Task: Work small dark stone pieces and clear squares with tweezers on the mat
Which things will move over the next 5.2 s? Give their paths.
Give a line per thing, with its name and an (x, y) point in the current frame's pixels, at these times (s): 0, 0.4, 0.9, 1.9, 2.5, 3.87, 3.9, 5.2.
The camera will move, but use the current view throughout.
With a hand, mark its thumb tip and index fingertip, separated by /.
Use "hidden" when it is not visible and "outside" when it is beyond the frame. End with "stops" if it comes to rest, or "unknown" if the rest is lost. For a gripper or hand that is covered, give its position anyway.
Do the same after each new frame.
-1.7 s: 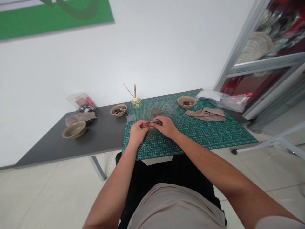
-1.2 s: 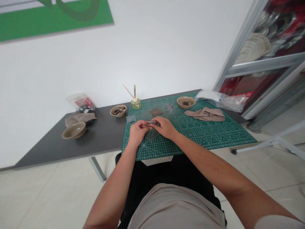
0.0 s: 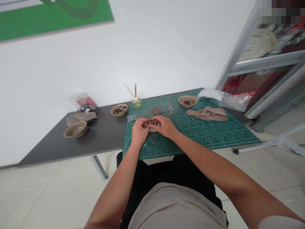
small dark stone piece: (155, 122) (158, 121) (159, 125) (157, 128) (156, 126) (158, 125) (159, 125) (157, 128)
left hand: (149, 126)/(150, 122) (153, 128)/(154, 122) (151, 130)/(154, 128) (150, 132)/(152, 125) stops
right hand: (150, 126)/(151, 121) (154, 125)/(154, 122) (155, 127)/(155, 127) (153, 130)/(154, 131) (154, 129)/(154, 130) (155, 128)/(155, 129) (156, 127)/(156, 128) (152, 130)/(155, 130)

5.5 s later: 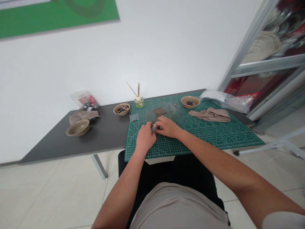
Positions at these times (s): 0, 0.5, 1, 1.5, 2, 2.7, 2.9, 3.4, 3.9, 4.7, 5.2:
small dark stone piece: (160, 128) (158, 127) (160, 125) (171, 113) (173, 112) (172, 113) (171, 113) (171, 113) (169, 115) (166, 115) (166, 117)
small gray translucent square: (154, 128) (154, 128) (154, 128) (153, 125) (153, 124) (149, 113) stops
small gray translucent square: (134, 117) (134, 117) (134, 117) (134, 117) (134, 117) (136, 119) (136, 120) (138, 123) (154, 124) (151, 122) (154, 127)
left hand: (153, 131)/(153, 124) (153, 131)/(153, 124) (153, 131)/(155, 124) (150, 128)/(151, 120) (151, 127)/(149, 126) (148, 116)/(144, 108) (138, 121)/(138, 113) (144, 124)/(141, 123) (152, 120)/(149, 122) (150, 126)/(150, 123) (152, 126)/(152, 125)
right hand: (155, 129)/(158, 130) (155, 128)/(158, 129) (158, 124)/(159, 126) (166, 112)/(166, 113) (168, 112)/(168, 113) (167, 112)/(167, 112) (166, 112)/(167, 113) (166, 113)/(167, 113) (164, 115)/(164, 114) (162, 117)/(163, 115) (162, 118)/(162, 116)

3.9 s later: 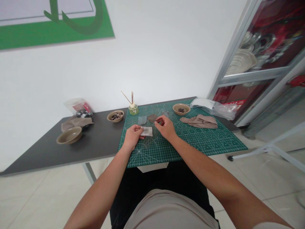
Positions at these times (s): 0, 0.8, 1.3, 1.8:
small dark stone piece: (161, 122) (158, 123) (158, 124) (153, 130)
left hand: (145, 127)/(142, 129) (143, 133)/(143, 130) (145, 133)/(145, 132) (148, 136)/(148, 128)
right hand: (156, 122)/(156, 121) (154, 125)/(155, 123) (154, 125)/(154, 123) (149, 133)/(148, 130)

